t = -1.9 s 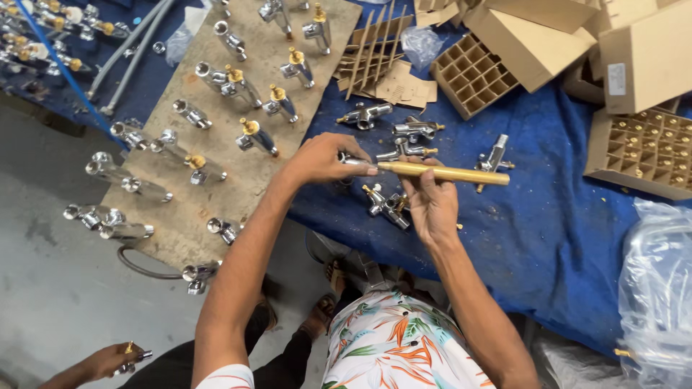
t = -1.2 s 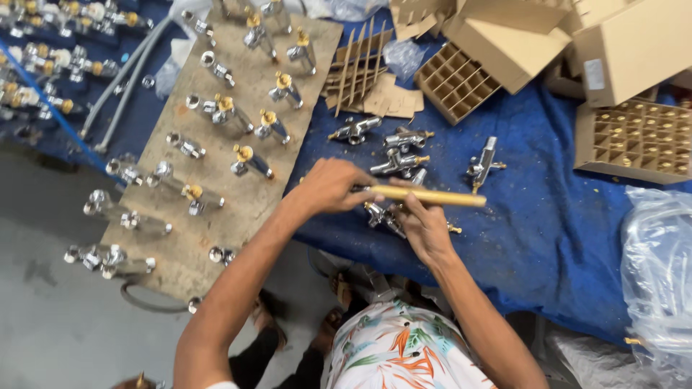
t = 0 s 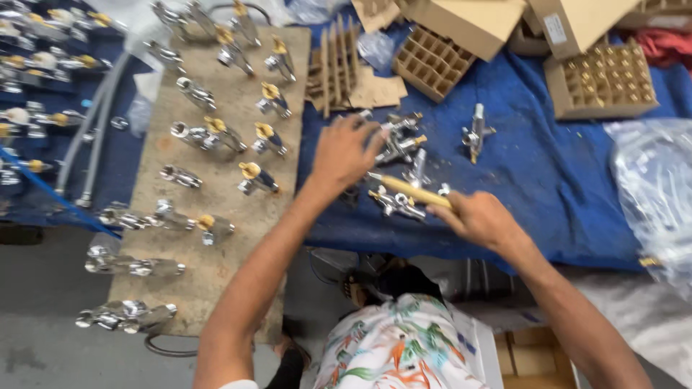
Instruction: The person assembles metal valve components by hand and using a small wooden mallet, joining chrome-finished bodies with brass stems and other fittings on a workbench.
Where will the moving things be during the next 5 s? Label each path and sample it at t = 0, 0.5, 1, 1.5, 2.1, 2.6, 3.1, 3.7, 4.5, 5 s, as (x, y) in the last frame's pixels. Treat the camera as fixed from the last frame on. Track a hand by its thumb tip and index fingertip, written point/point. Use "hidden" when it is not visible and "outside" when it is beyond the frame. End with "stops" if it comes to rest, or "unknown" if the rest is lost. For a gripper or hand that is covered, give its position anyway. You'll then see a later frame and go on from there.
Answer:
brass rod tool: (419, 194) (420, 194) (439, 194) (553, 181) (572, 170) (577, 166) (566, 164) (562, 167) (562, 173) (556, 170)
chrome valve body with brass stem: (370, 146) (367, 144) (351, 162) (424, 138) (500, 156) stops
chrome valve body with brass stem: (477, 132) (477, 132) (477, 132) (477, 132) (477, 132) (482, 115) (308, 139) (331, 162) (392, 107) (333, 147)
left hand: (385, 136)/(376, 126) (387, 131)/(380, 126) (368, 180)/(369, 154) (461, 147)/(454, 123) (507, 138)/(495, 124) (502, 119)/(481, 104) (336, 136)/(319, 122) (364, 158)/(331, 146) (424, 106)/(404, 92) (351, 144)/(340, 137)
right hand: (433, 210)/(451, 208) (433, 208)/(453, 212) (452, 211)/(467, 212) (562, 194)/(571, 202) (577, 180)/(586, 192) (582, 178)/(590, 191) (570, 176)/(583, 185) (568, 182)/(578, 192) (566, 187)/(578, 194) (563, 186)/(574, 193)

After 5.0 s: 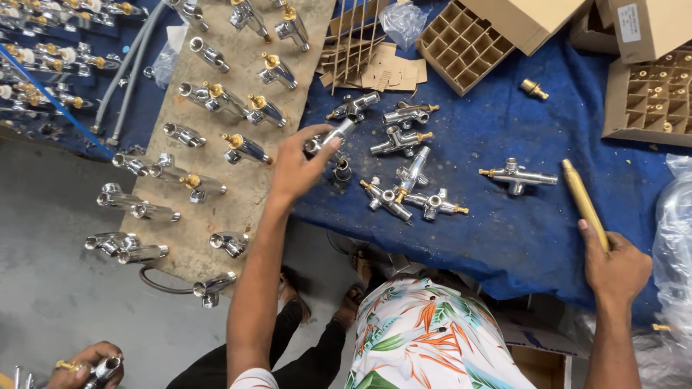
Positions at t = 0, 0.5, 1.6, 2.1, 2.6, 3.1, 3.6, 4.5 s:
brass rod tool: (586, 207) (526, 211) (386, 202) (376, 222) (383, 224) (419, 226) (596, 193) (586, 212)
chrome valve body with brass stem: (328, 139) (344, 162) (369, 125) (374, 139) (370, 134) (349, 159) (349, 154) (437, 253)
left hand: (336, 142)/(331, 131) (352, 174)/(364, 162) (389, 116)/(368, 128) (391, 123)/(385, 88) (397, 130)/(386, 94) (363, 163)/(342, 152) (354, 128)/(350, 129) (429, 232)/(440, 246)
right hand: (587, 228)/(601, 238) (535, 232)/(545, 235) (405, 216)/(417, 226) (396, 233)/(413, 251) (397, 237)/(414, 250) (433, 241)/(443, 247) (602, 216)/(600, 243) (558, 231)/(576, 217)

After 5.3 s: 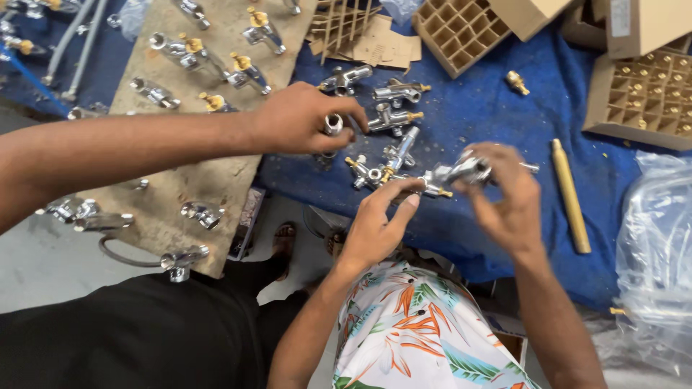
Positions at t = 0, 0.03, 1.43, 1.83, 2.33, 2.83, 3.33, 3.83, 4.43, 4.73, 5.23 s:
brass rod tool: (570, 196) (570, 196) (570, 178) (393, 167) (383, 168) (368, 164) (362, 167) (358, 173) (360, 178) (352, 176) (373, 169)
chrome valve body with brass stem: (465, 171) (476, 160) (480, 121) stops
chrome valve body with brass stem: (333, 125) (333, 125) (337, 112) (334, 118) (334, 128) (328, 110) hidden hidden hidden hidden (337, 115)
left hand: (415, 200)/(420, 181) (416, 200)/(420, 182) (365, 112)/(331, 121) (358, 115)/(344, 101) (357, 128)/(345, 120) (390, 97)/(383, 65) (397, 114)/(396, 54) (397, 109)/(399, 53) (400, 108)/(397, 51) (396, 104)/(393, 51) (383, 101)/(360, 92)
right hand: (465, 182)/(476, 156) (474, 173)/(486, 147) (557, 195)/(553, 193) (401, 183)/(406, 174) (386, 177)/(402, 181) (370, 171)/(394, 184) (362, 172)/(389, 186) (358, 178)/(383, 196) (360, 178)/(383, 197) (355, 181)/(377, 200) (367, 179)/(390, 190)

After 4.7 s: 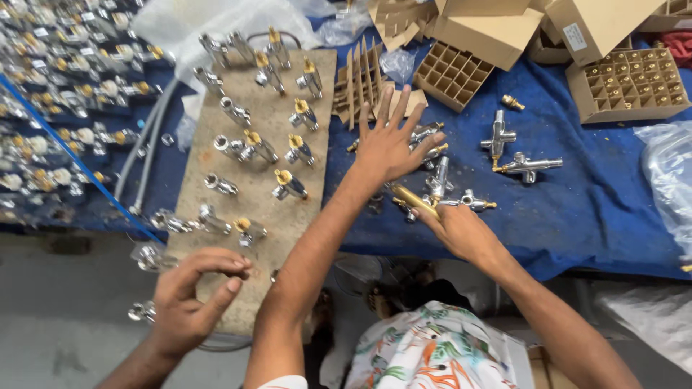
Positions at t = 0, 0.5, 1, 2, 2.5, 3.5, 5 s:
brass rod tool: (422, 206) (441, 195) (495, 194) (587, 191) (632, 191) (573, 171) (577, 167)
chrome valve body with brass stem: hidden (397, 160) (397, 156) (120, 214) stops
left hand: (440, 139)/(422, 101) (428, 139)/(402, 139) (391, 165)/(392, 127) (445, 177)/(458, 164) (518, 153)/(517, 141) (440, 249)/(457, 212) (431, 208)/(414, 201)
right hand: (420, 213)/(441, 226) (430, 208)/(450, 215) (487, 214)/(494, 218) (579, 205)/(589, 232) (618, 204)/(631, 237) (564, 181)/(586, 183) (565, 178)/(586, 179)

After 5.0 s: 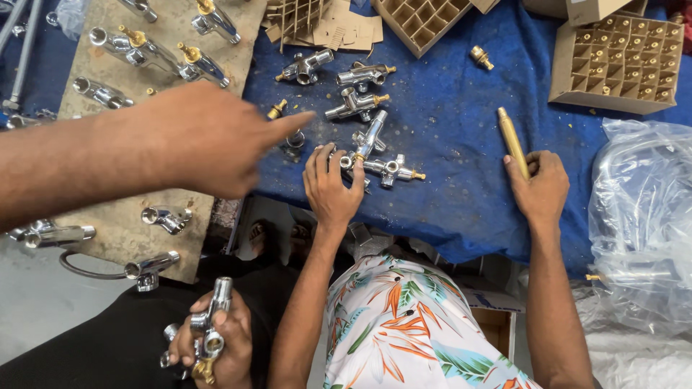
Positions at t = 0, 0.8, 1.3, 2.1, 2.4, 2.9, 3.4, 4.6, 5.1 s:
chrome valve body with brass stem: (391, 170) (391, 170) (391, 170) (391, 170) (391, 170) (391, 170) (389, 173) (436, 174) (400, 245)
chrome valve body with brass stem: (304, 67) (304, 67) (304, 67) (304, 67) (304, 67) (306, 75) (324, 73) stops
left hand: (356, 165)/(340, 154) (358, 164)/(343, 155) (358, 164)/(343, 155) (352, 168)/(334, 155) (322, 175)/(339, 148) (306, 163)/(336, 140) (325, 159)/(312, 142) (370, 196)/(349, 160) (409, 271)/(403, 226)
right hand: (506, 159)/(527, 164) (510, 161)/(529, 167) (512, 161)/(531, 167) (470, 137)/(491, 122) (356, 66)/(357, 49) (321, 114)/(314, 88) (388, 166)/(391, 145) (427, 187)/(441, 166) (425, 261)/(417, 246)

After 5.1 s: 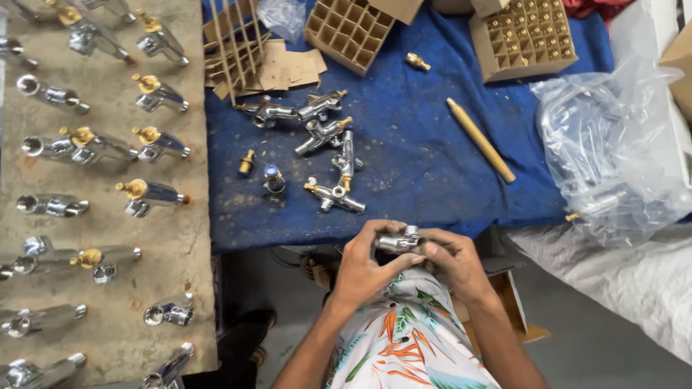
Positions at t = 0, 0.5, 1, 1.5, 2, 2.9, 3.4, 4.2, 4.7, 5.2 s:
brass rod tool: (481, 140) (481, 140) (481, 140) (482, 127) (483, 114) (493, 129) stops
chrome valve body with brass stem: (399, 242) (386, 227) (338, 262) (313, 255) (279, 204) (265, 282) (269, 283) (264, 295) (283, 276) (307, 258)
brass valve cartridge: (417, 62) (417, 62) (422, 6) (432, 5) stops
brass valve cartridge with blue seal: (247, 163) (247, 163) (247, 163) (247, 163) (247, 163) (247, 163) (247, 163) (348, 98) (421, 50) (445, 7)
brass valve cartridge with blue seal: (271, 173) (271, 173) (271, 173) (271, 173) (271, 173) (298, 128) (412, 21) stops
left hand: (422, 260)/(399, 221) (384, 232)/(379, 217) (308, 273)/(315, 253) (293, 260)/(299, 243) (264, 207)/(272, 195) (242, 282)/(254, 267) (244, 285)/(255, 272) (244, 297)/(251, 282) (260, 278)/(269, 265) (285, 256)/(294, 247)
right hand: (428, 248)/(414, 237) (434, 138)/(422, 134) (417, 17)/(422, 1) (452, 86)/(460, 79) (496, 144)/(510, 141) (295, 143)/(295, 121) (416, 51)/(421, 29) (246, 154)/(243, 146) (409, 59)/(415, 39) (373, 237)/(358, 197)

